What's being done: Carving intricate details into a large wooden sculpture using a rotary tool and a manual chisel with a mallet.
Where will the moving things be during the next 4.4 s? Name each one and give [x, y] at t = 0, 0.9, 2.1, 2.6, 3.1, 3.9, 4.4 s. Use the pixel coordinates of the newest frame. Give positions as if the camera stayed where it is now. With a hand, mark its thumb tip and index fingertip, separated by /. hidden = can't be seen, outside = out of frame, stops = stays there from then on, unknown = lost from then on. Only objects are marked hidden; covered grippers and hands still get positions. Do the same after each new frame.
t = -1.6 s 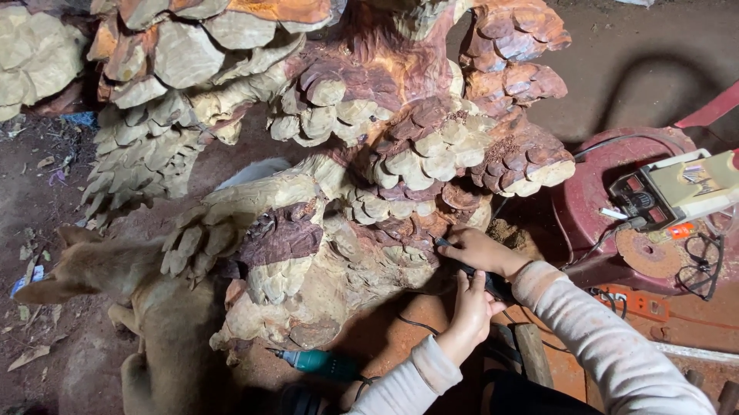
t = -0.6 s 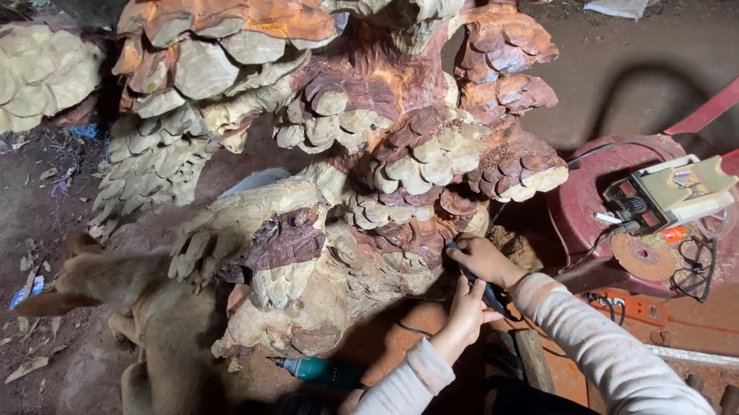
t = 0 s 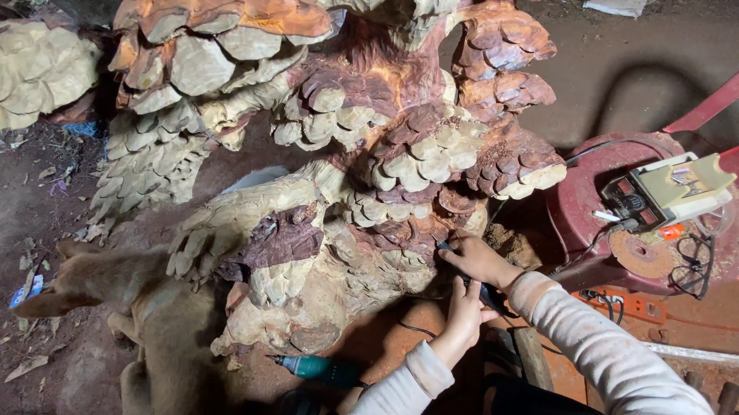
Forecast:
left hand: [475, 280]/[462, 276] [475, 283]/[464, 277] [475, 275]/[463, 270] [476, 275]/[475, 269] [482, 279]/[476, 276] [477, 279]/[467, 273] [472, 291]/[473, 287]
right hand: [443, 254]/[453, 258] [440, 257]/[449, 257] [447, 251]/[459, 260] [446, 248]/[462, 260] [455, 249]/[468, 265] [451, 248]/[463, 262] [445, 261]/[457, 270]

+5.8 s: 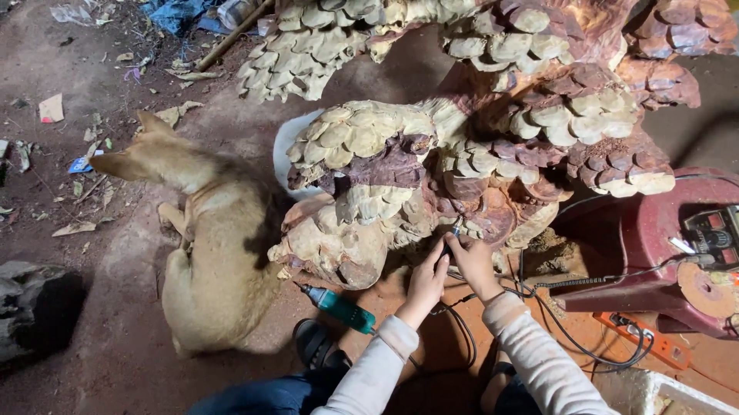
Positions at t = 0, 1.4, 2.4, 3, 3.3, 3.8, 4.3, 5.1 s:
left hand: [445, 259]/[442, 243] [445, 258]/[438, 238] [445, 255]/[440, 237] [444, 254]/[439, 236] [443, 254]/[437, 236] [444, 252]/[436, 231] stops
right hand: [451, 236]/[453, 257] [441, 236]/[447, 254] [444, 233]/[448, 251] [444, 232]/[446, 249] stops

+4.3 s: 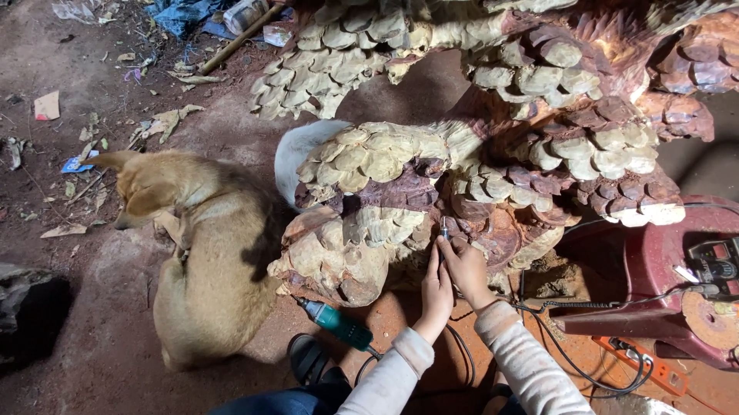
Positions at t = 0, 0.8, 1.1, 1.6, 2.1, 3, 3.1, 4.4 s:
black rotary tool handpiece: [446, 261] [448, 257] [443, 261] [446, 262] [446, 262] [455, 272] [459, 275] [504, 291]
left hand: [442, 260]/[436, 237] [442, 260]/[439, 235] [438, 261]/[434, 239] [441, 263]/[435, 243] [440, 265]/[435, 245] [446, 273]/[441, 255] [449, 275]/[443, 258] [490, 297]/[482, 272]
right hand: [440, 238]/[443, 255] [443, 235]/[444, 253] [436, 240]/[440, 258] [439, 242]/[443, 261] [438, 241]/[443, 261] [445, 252]/[453, 271] [449, 253]/[455, 271] [486, 266]/[490, 285]

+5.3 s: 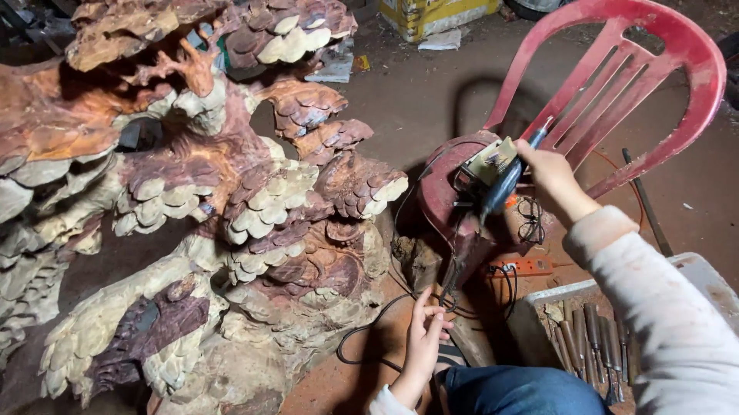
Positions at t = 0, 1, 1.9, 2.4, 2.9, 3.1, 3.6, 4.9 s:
black rotary tool handpiece: [508, 179] [497, 157] stops
left hand: [440, 315]/[430, 290] [420, 318]/[409, 295] [425, 320]/[409, 296] [425, 321]/[416, 299] [437, 320]/[428, 299] [436, 322]/[429, 299] [422, 326]/[414, 303] [349, 324]/[310, 303]
right hand: [520, 145]/[513, 164] [518, 133]/[519, 153] [467, 201]/[463, 194] [460, 202]/[459, 196] [474, 200]/[475, 198] [480, 200]/[482, 195] [482, 195]/[482, 192] [376, 404]/[370, 404]

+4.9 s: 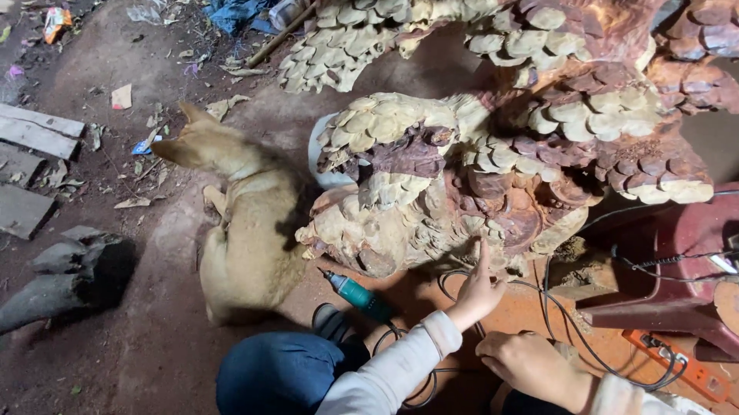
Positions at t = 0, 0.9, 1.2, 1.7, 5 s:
left hand: [502, 283]/[482, 239] [517, 302]/[499, 257] [543, 328]/[535, 280] [552, 338]/[553, 300] unknown
right hand: [491, 360]/[484, 355] [518, 372]/[508, 362] [567, 351]/[558, 327] [554, 384]/[541, 368] unknown

